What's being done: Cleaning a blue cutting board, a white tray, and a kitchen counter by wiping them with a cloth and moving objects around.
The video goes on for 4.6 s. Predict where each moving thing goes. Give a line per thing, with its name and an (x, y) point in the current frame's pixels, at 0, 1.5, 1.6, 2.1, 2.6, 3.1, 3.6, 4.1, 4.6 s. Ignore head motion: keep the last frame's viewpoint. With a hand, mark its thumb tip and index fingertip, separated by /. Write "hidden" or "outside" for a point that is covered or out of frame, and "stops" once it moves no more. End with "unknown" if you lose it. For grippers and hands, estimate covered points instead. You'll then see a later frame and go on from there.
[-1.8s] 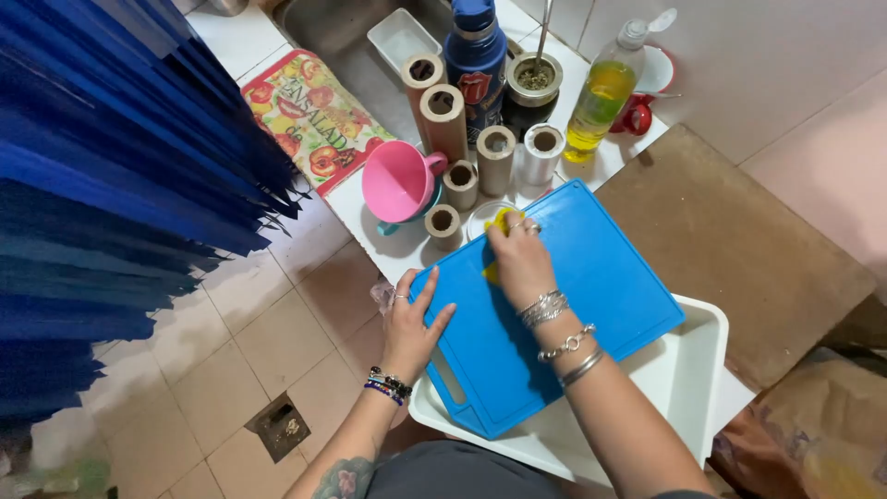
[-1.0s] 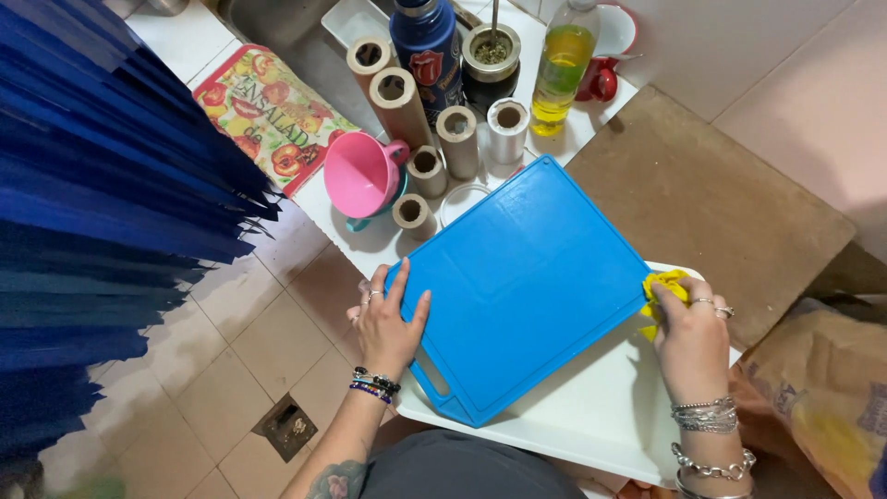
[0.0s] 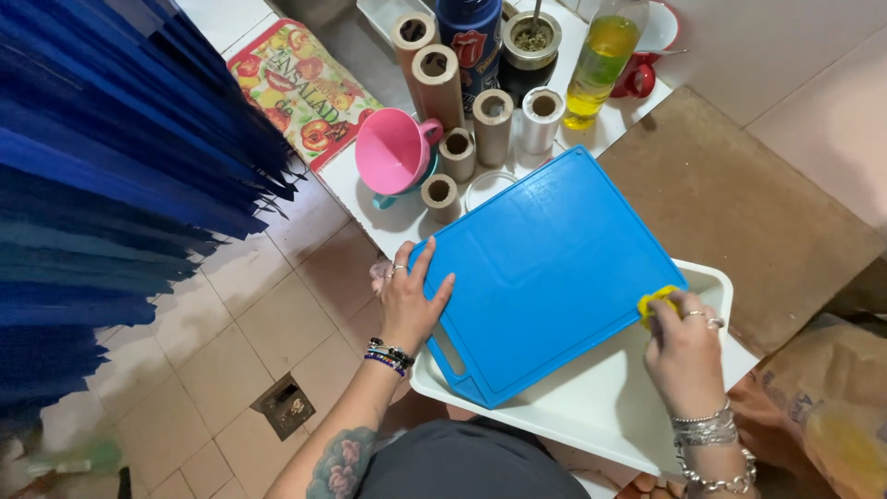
blue cutting board: (546, 274) (530, 277) stops
yellow cloth: (656, 302) (556, 423) (550, 418) (485, 388) (466, 402) (473, 401) (493, 413) (490, 412) (475, 394)
left hand: (451, 277)/(433, 240) (500, 368)/(522, 358) (514, 388)/(504, 382) (434, 378)/(426, 379) (441, 364)/(434, 357) (443, 365)/(434, 357) (445, 366)/(434, 356) (446, 364)/(434, 360) (446, 365)/(433, 364)
right hand: (659, 324)/(653, 304) (571, 413)/(557, 373) (559, 375)/(547, 367) (496, 409)/(481, 395) (478, 437)/(457, 415) (487, 426)/(465, 410) (491, 423)/(478, 409) (488, 420)/(475, 405) (486, 425)/(470, 402)

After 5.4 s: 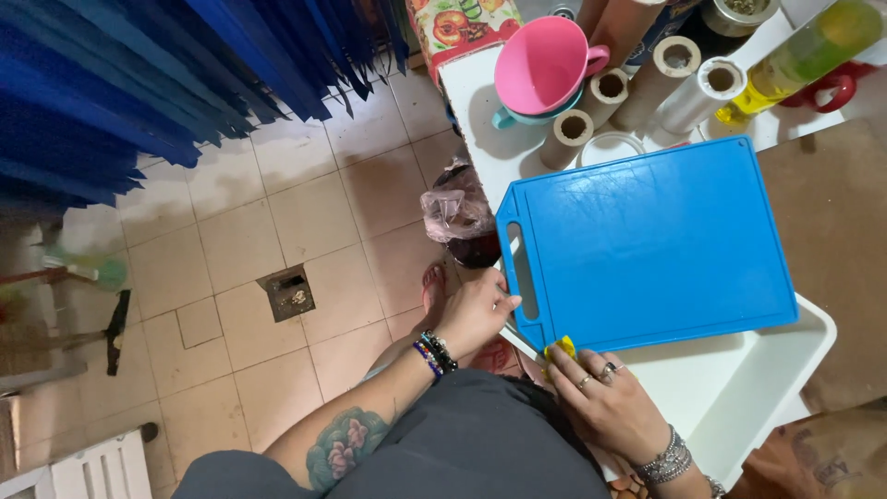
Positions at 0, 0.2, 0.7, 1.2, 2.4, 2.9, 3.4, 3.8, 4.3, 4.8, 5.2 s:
blue cutting board: (647, 249) (648, 249) (649, 245) (650, 244) outside (869, 276) (857, 271) stops
white plastic tray: (671, 380) (671, 380) (671, 380) (671, 380) (629, 331) (641, 332) (657, 334) (657, 334) (657, 334) (636, 331) (643, 332)
yellow cloth: (560, 351) (599, 364) (599, 325) (593, 330) hidden hidden outside (688, 444) (636, 372) (703, 343) (637, 265)
left hand: (517, 296)/(503, 290) (516, 296)/(503, 291) (517, 298)/(504, 290) (518, 297)/(504, 292) (763, 195)/(760, 195) (813, 167)/(802, 167) (817, 240)/(811, 223) (701, 408)/(714, 385) (618, 316)/(612, 319) (561, 231)/(564, 175) (563, 218)/(574, 175)
right hand: (567, 391)/(548, 365) (556, 388)/(533, 368) (566, 354)/(539, 345) (555, 372)/(533, 357) (643, 476)/(710, 452) unknown

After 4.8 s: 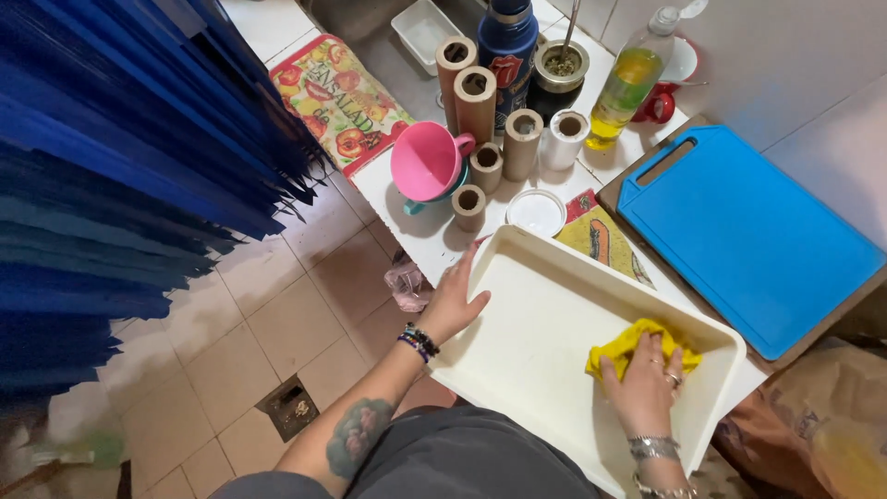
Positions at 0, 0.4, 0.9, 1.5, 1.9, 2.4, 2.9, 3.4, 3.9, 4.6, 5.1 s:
white plastic tray: (582, 358) (587, 356) (587, 355) (588, 356) (588, 356) (590, 354) (589, 352) (590, 350) (590, 352) (595, 345) (592, 353)
yellow cloth: (640, 349) (566, 295) (498, 252) (494, 263) (495, 262) (503, 251) (513, 220) (504, 219) (512, 226) (510, 229) (524, 229)
right hand: (602, 356)/(646, 334) (530, 298)/(549, 273) (498, 255)/(511, 243) (503, 250)/(505, 237) (504, 247)/(508, 240) (512, 234)/(517, 225) (524, 262)/(503, 215) (511, 220)/(504, 217) (522, 230)/(513, 213) (523, 220)/(518, 213) (540, 233)/(529, 214)

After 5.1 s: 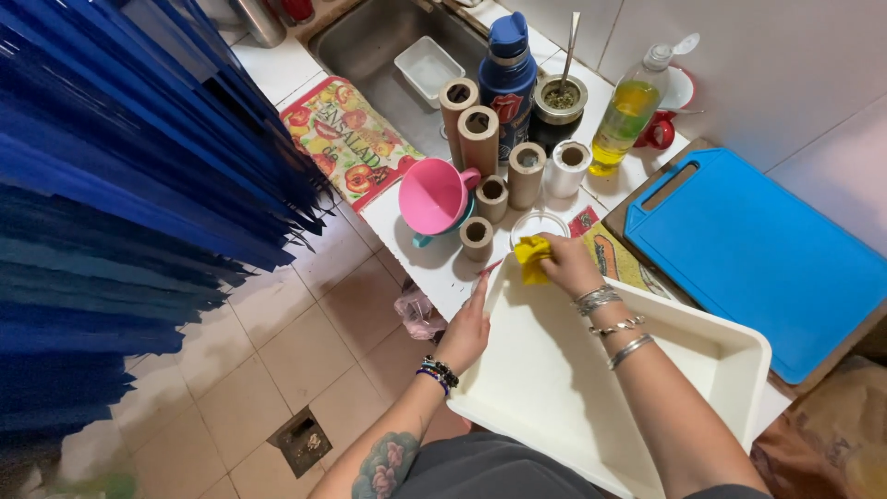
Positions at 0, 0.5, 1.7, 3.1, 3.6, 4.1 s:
white plastic tray: (607, 383) (598, 377) (597, 404) (812, 268) (791, 259) (791, 259)
yellow cloth: (532, 256) (541, 264) (721, 465) outside (768, 419) (644, 437)
left hand: (485, 318)/(485, 274) (487, 318)/(490, 272) (493, 322)/(496, 291) (436, 363)/(438, 362) (474, 241)/(461, 225) (520, 157)/(505, 135)
right hand: (548, 261)/(536, 242) (560, 270)/(555, 261) (710, 476)/(738, 491) outside unknown

